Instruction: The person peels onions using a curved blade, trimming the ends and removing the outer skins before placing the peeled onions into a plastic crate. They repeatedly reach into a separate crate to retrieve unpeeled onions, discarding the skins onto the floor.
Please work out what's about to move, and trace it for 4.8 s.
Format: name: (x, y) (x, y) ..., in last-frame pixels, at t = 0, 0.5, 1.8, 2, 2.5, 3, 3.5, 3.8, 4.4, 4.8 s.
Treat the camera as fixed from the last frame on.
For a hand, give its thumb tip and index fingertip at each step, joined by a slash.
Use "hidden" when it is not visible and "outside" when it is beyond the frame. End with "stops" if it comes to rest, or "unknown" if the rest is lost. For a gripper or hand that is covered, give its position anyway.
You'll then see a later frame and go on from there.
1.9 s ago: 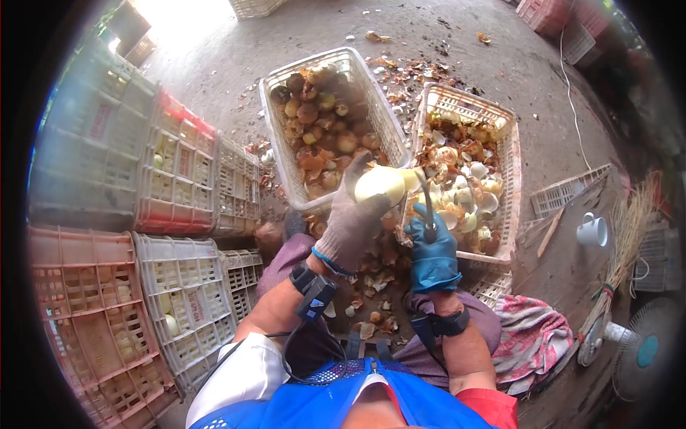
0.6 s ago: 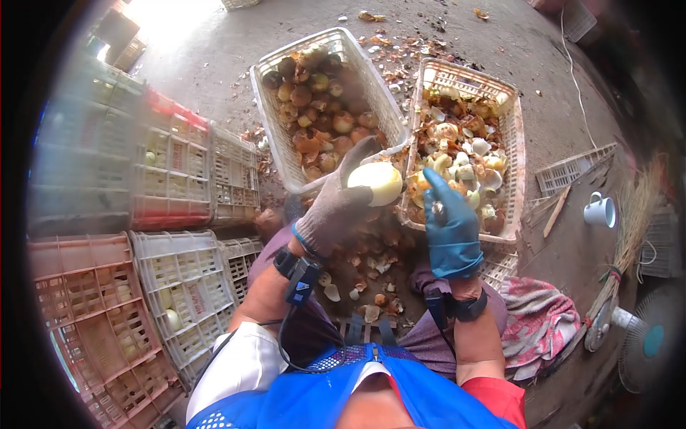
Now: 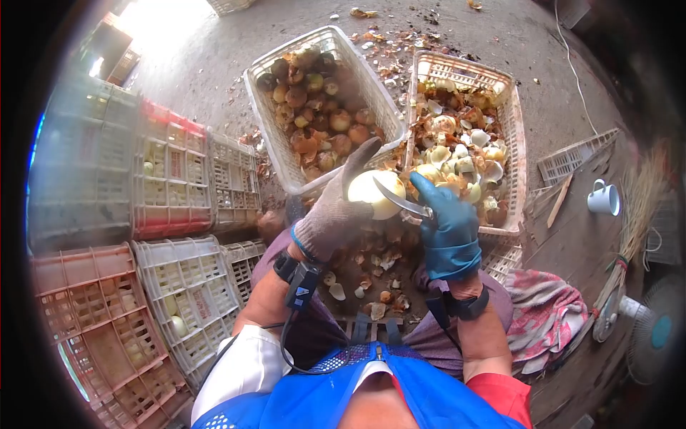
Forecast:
curved knife: (405, 203) (443, 176) (399, 206) (397, 205) (401, 206) (399, 210) (433, 192) (401, 216) (464, 169) (453, 164)
pale peeled onion: (376, 194) (381, 210) (362, 183) (362, 185) (367, 195) (361, 204) (355, 213) (348, 211) (330, 208) (299, 226)
left hand: (386, 209)/(375, 146) (390, 231)/(382, 149) (380, 206)/(341, 123) (379, 208)/(342, 126) (381, 216)/(359, 141) (378, 227)/(362, 153) (354, 222)/(363, 152) (356, 228)/(349, 150) (287, 198)/(345, 172) (253, 222)/(306, 208)
right hand: (427, 210)/(416, 174) (432, 193)/(435, 174) (419, 213)/(406, 189) (422, 214)/(406, 187) (433, 218)/(416, 193) (432, 215)/(411, 191) (455, 202)/(441, 169) (421, 216)/(403, 197) (445, 196)/(444, 172) (433, 198)/(430, 184)

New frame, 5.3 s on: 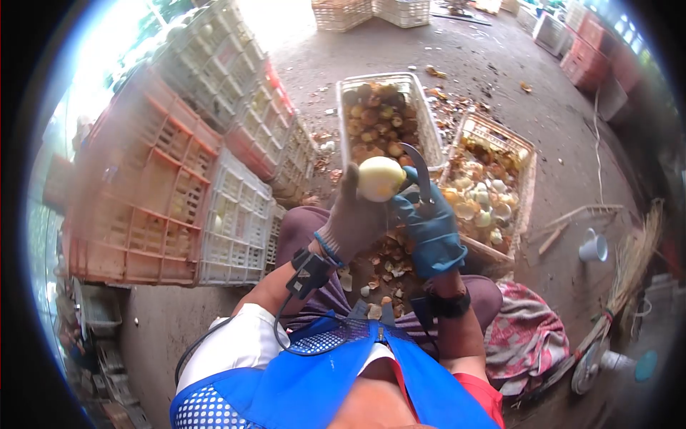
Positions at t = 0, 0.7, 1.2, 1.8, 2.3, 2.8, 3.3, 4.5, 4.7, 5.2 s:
curved knife: (422, 178) (416, 220) (395, 226) (417, 212) (456, 201) (536, 237) (504, 223) (472, 160) (473, 155) (471, 162)
pale peeled onion: (381, 178) (365, 196) (348, 201) (369, 227) (361, 231) (350, 224) hidden hidden hidden hidden
left hand: (346, 164)/(402, 169) (348, 196)/(363, 164) (323, 202)/(347, 166) (359, 234)/(368, 185) (351, 227)/(362, 191) (332, 202)/(353, 212) (130, 112)/(167, 65) (377, 165)/(379, 161) (382, 177)/(376, 168) (381, 174)/(381, 170)
right hand: (400, 202)/(403, 173) (414, 227)/(419, 202) (410, 243)/(415, 205) (385, 233)/(395, 209) (442, 215)/(448, 205) (512, 234)/(506, 233) (484, 235)/(483, 227) (450, 165)/(448, 171) (451, 159)/(449, 166) (447, 164)/(448, 171)

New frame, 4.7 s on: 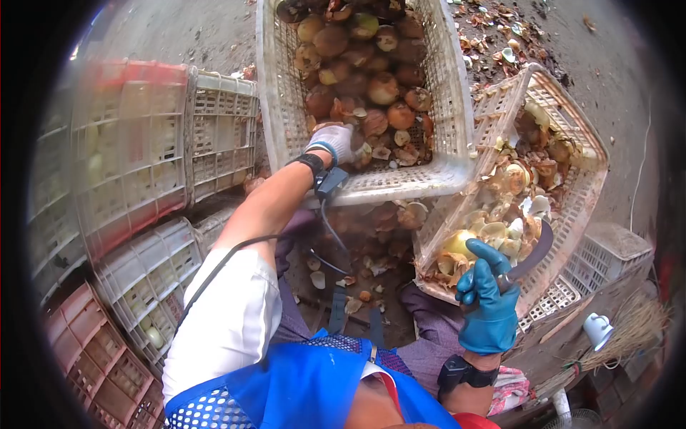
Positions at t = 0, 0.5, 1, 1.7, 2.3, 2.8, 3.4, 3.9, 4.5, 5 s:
curved knife: (528, 261) (516, 278) (516, 283) (475, 327) (461, 336) (471, 336) (528, 325) (405, 334) (402, 337) (421, 327)
brown-skinned onion: hidden (360, 153) (366, 155) (417, 314) (393, 330) (390, 341) (387, 329) (387, 307) (392, 313) (397, 336)
left hand: (354, 155)/(347, 134) (352, 159)/(353, 144) (363, 167)/(358, 153) (396, 349)/(431, 278) (391, 359)/(411, 291) (392, 371)/(414, 313) (395, 361)/(405, 293) (398, 341)/(398, 282) (403, 346)/(393, 282) (409, 364)/(394, 304)
right hand: (482, 257)/(474, 245) (467, 271)/(467, 256) (467, 281)/(469, 261) (424, 352)/(465, 306) (397, 355)/(431, 315) (408, 350)/(430, 320) (484, 333)/(505, 316) (438, 352)/(440, 333) (437, 353)/(437, 339) (451, 340)/(457, 325)

